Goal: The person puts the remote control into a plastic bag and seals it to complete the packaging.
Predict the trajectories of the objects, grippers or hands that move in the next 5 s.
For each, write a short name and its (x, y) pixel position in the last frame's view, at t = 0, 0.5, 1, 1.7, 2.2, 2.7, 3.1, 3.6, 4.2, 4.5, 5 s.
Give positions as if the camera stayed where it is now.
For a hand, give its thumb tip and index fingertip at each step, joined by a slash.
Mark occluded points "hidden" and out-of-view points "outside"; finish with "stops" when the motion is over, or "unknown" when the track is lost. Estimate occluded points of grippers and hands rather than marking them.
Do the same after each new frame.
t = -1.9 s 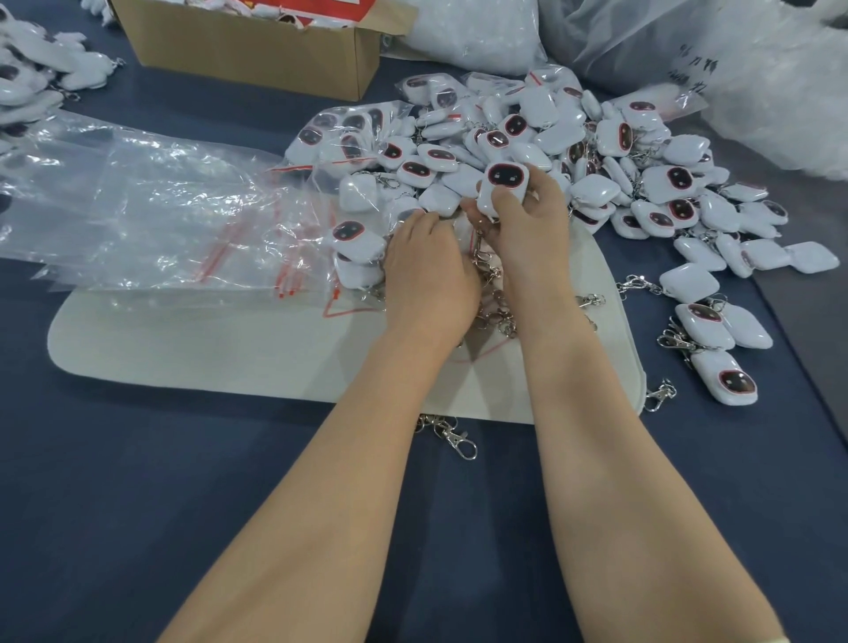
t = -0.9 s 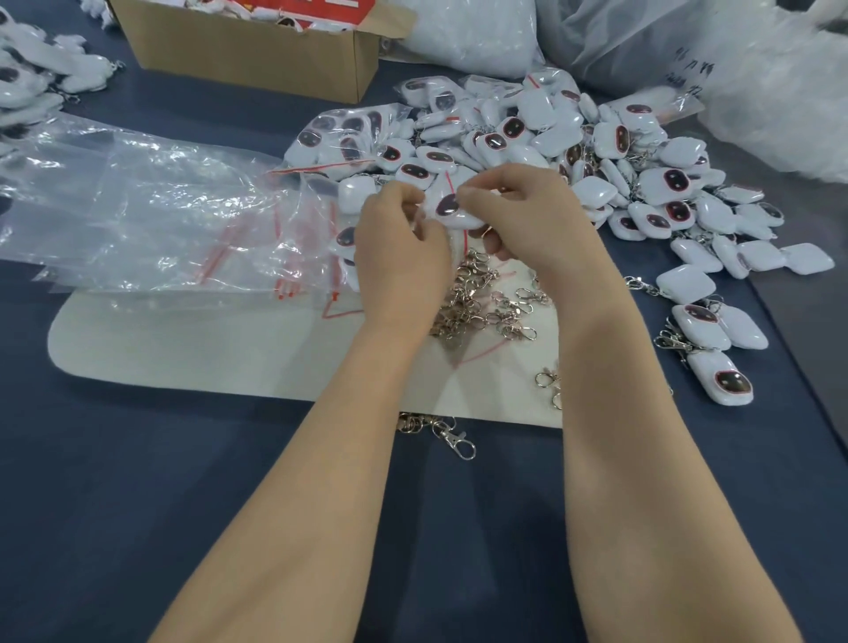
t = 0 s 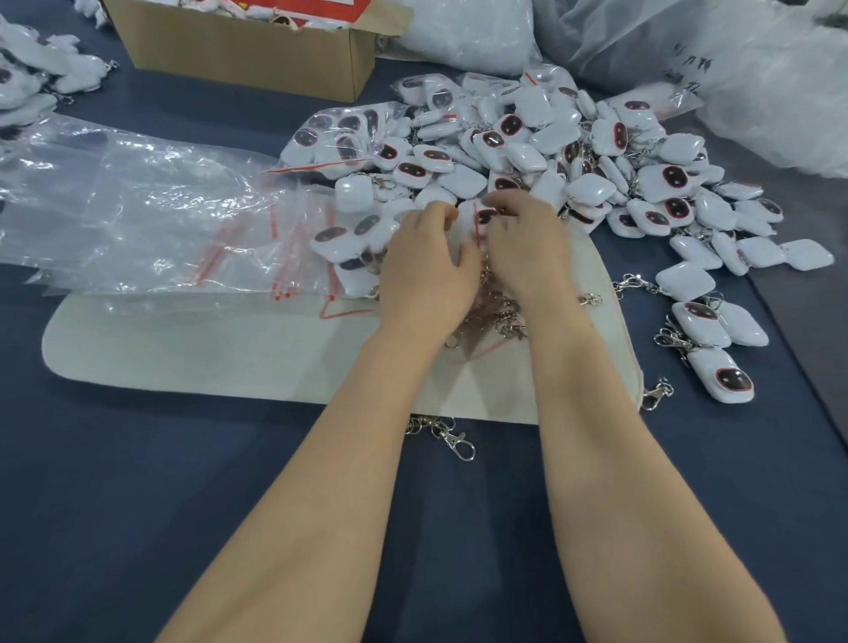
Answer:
white keychain remote: (482, 219) (486, 210) (463, 221) hidden hidden hidden hidden hidden hidden hidden hidden
white keychain remote: hidden hidden hidden (531, 203) (540, 186) (502, 196) (494, 196) (498, 191) (494, 188) (474, 199) (460, 208)
left hand: (467, 227)/(456, 210) (462, 234)/(451, 215) (461, 237)/(453, 220) (484, 248)/(477, 223) (498, 244)/(498, 221) (490, 265)/(484, 238) (491, 262)/(485, 233) (486, 258)/(482, 229) (456, 230)/(448, 241) (448, 215)/(445, 233) (450, 193)/(449, 204)
right hand: (499, 220)/(479, 201) (496, 212)/(501, 189) (468, 211)/(464, 194) (547, 189)/(550, 182) (519, 183)/(521, 179) (484, 194)/(485, 194) (495, 189)/(478, 189) (486, 205)/(480, 179) (484, 180)/(516, 177) (478, 187)/(493, 175) (458, 231)/(459, 243)

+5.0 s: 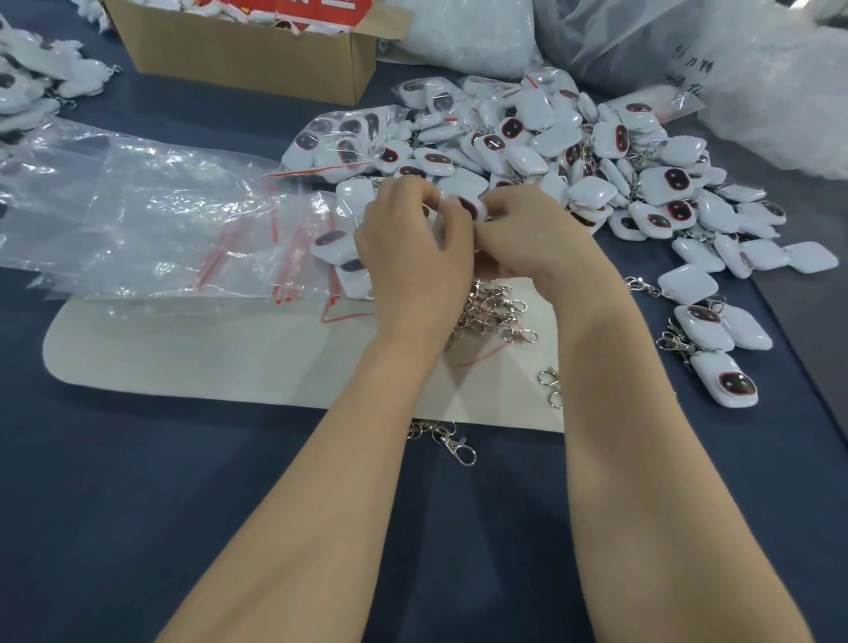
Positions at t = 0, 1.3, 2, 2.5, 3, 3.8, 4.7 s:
clear zip bag of remotes: (355, 252) (374, 250) (381, 254) (382, 254) (380, 253) (349, 249) (365, 256)
white keychain remote: hidden (569, 173) (521, 205) (510, 206) (509, 205) (509, 211) (485, 211)
left hand: (449, 196)/(448, 207) (480, 251)/(465, 242) (481, 279)/(491, 245) (483, 275)/(490, 244) (485, 275)/(488, 241) (430, 229)/(417, 211) (461, 239)/(448, 223)
right hand: (457, 233)/(459, 245) (552, 181)/(578, 164) (505, 202)/(511, 194) (499, 196)/(491, 193) (496, 219)/(491, 195) (499, 213)/(494, 202) (473, 215)/(475, 225)

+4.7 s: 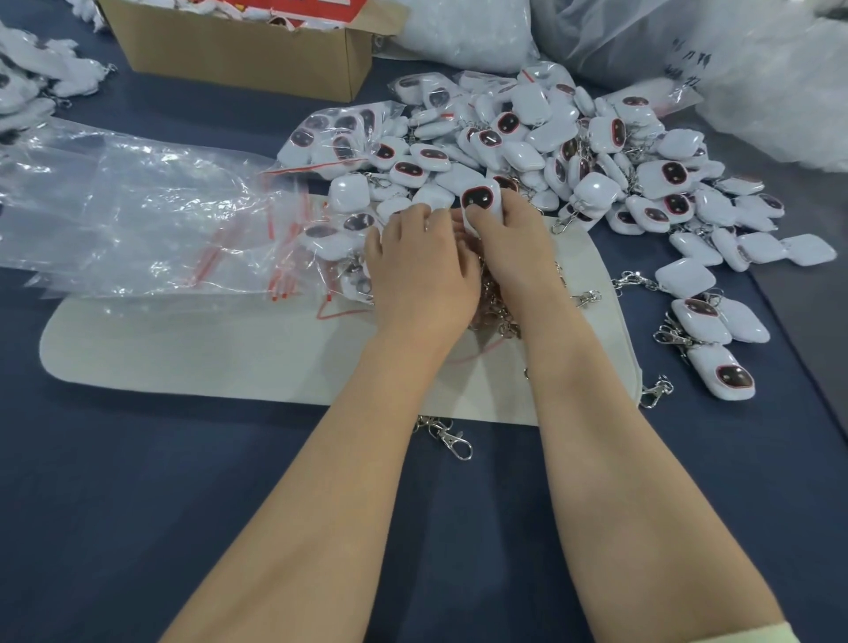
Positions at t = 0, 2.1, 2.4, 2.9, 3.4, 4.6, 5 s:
clear zip bag of remotes: (360, 252) hidden (382, 261) (361, 257) (359, 252) (370, 250) (378, 256)
white keychain remote: (481, 206) (423, 174) (418, 190) (522, 196) (516, 200) (477, 166) (522, 187)
right hand: (469, 210)/(471, 220) (399, 160)/(421, 195) (402, 185)/(430, 205) (508, 190)/(502, 192) (517, 191)/(499, 189) (499, 166)/(513, 152) (523, 212)/(520, 204)

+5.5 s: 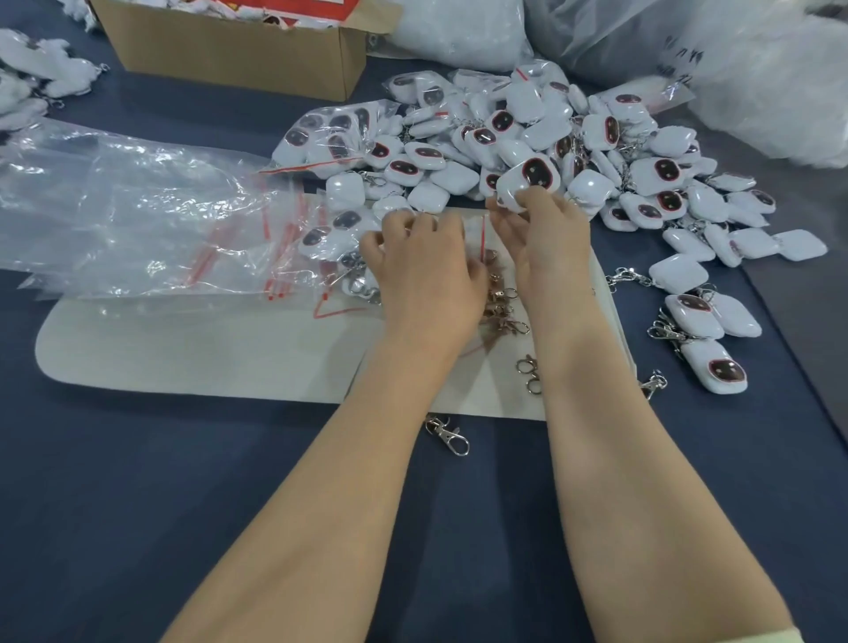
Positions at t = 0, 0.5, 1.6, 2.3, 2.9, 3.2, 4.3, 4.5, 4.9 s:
clear zip bag of remotes: (360, 255) (340, 248) (369, 255) (377, 259) stops
white keychain remote: (527, 182) (461, 183) hidden hidden hidden hidden hidden hidden hidden
white keychain remote: hidden hidden (569, 207) (535, 185) (526, 189) (519, 195) (509, 193) (506, 191) (503, 180)
left hand: (470, 244)/(455, 222) (419, 196)/(423, 184) (484, 239)/(466, 235) (496, 253)/(488, 214) (498, 274)/(504, 238) (482, 269)/(494, 232) (496, 272)/(493, 237) (486, 263)/(490, 225) (487, 267)/(475, 225)
right hand: (515, 197)/(521, 193) (465, 207)/(468, 214) (547, 196)/(587, 175) (524, 176)/(509, 179) (512, 183)/(506, 179) (499, 190)/(501, 182) (502, 197)/(492, 182) (496, 209)/(490, 182) (501, 191)/(500, 166)

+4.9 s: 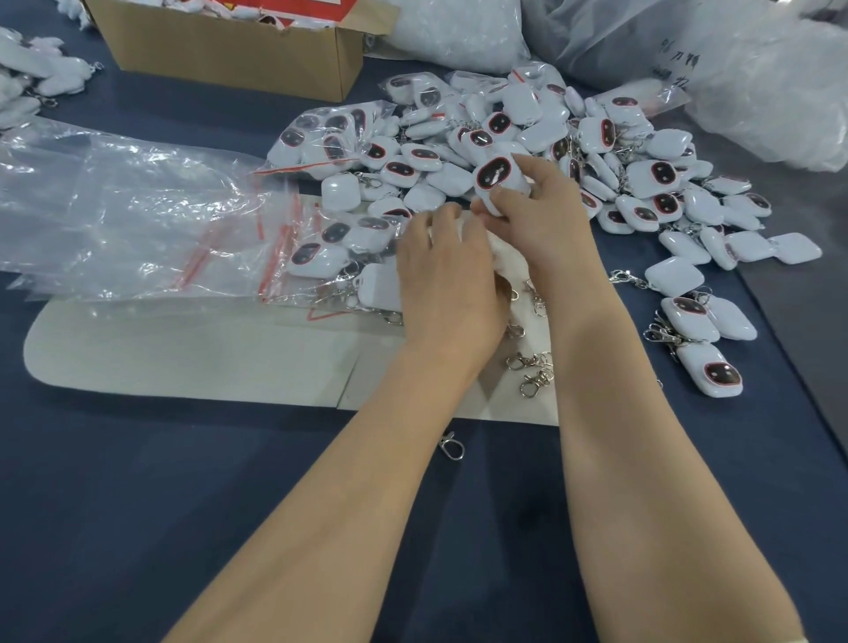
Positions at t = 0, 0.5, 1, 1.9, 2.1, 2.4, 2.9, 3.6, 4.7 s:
clear zip bag of remotes: (371, 260) (354, 257) (354, 257) (366, 260) stops
white keychain remote: (500, 182) (473, 207) (460, 217) hidden hidden hidden hidden hidden hidden
white keychain remote: hidden hidden hidden hidden hidden (568, 212) (544, 213) (507, 203) (505, 197)
left hand: (483, 270)/(472, 227) (449, 225)/(445, 236) (453, 211)/(450, 226) (474, 233)/(467, 253) stops
right hand: (498, 193)/(497, 168) (479, 189)/(497, 194) (461, 216)/(457, 222) (545, 229)/(547, 207) (536, 231)/(555, 214) (558, 203)/(587, 181) (534, 172)/(536, 185) (485, 184)/(508, 216) (492, 209)/(479, 196)

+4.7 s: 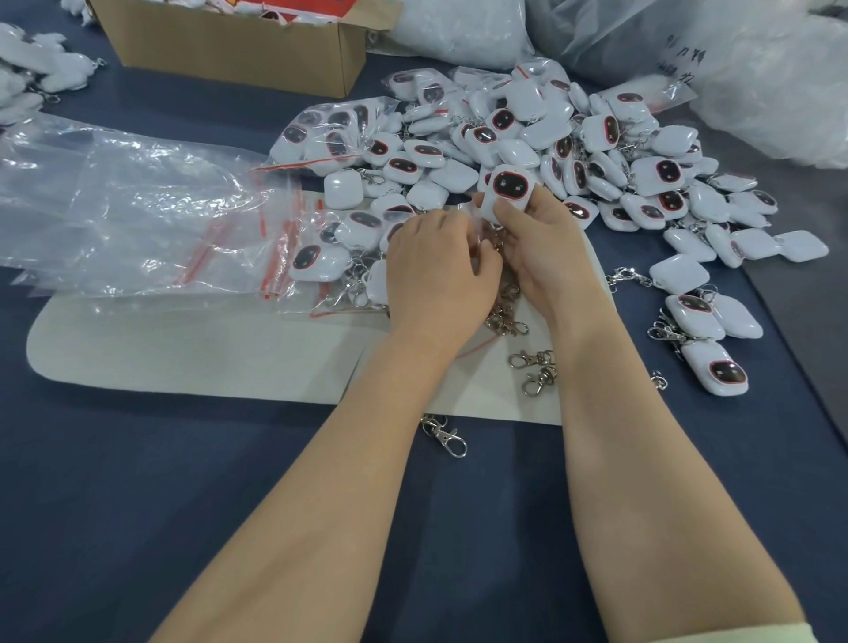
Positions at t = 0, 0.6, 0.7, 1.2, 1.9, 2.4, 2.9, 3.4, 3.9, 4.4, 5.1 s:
white keychain remote: (507, 194) (491, 184) (483, 201) hidden hidden hidden hidden hidden hidden hidden hidden
white keychain remote: hidden hidden hidden hidden hidden hidden (559, 195) (555, 177) (521, 193) stops
left hand: (481, 232)/(469, 246) (453, 198)/(455, 211) (448, 195)/(451, 208) (465, 189)/(465, 203) (483, 218)/(480, 228) stops
right hand: (494, 206)/(482, 192) (497, 168)/(503, 186) (484, 179)/(503, 186) (455, 239)/(440, 244) (541, 220)/(552, 209) (540, 209)/(534, 205) (551, 195)/(574, 178) (554, 185)/(576, 172) (517, 181)/(508, 176) (500, 185)/(502, 188) (523, 185)/(497, 183)

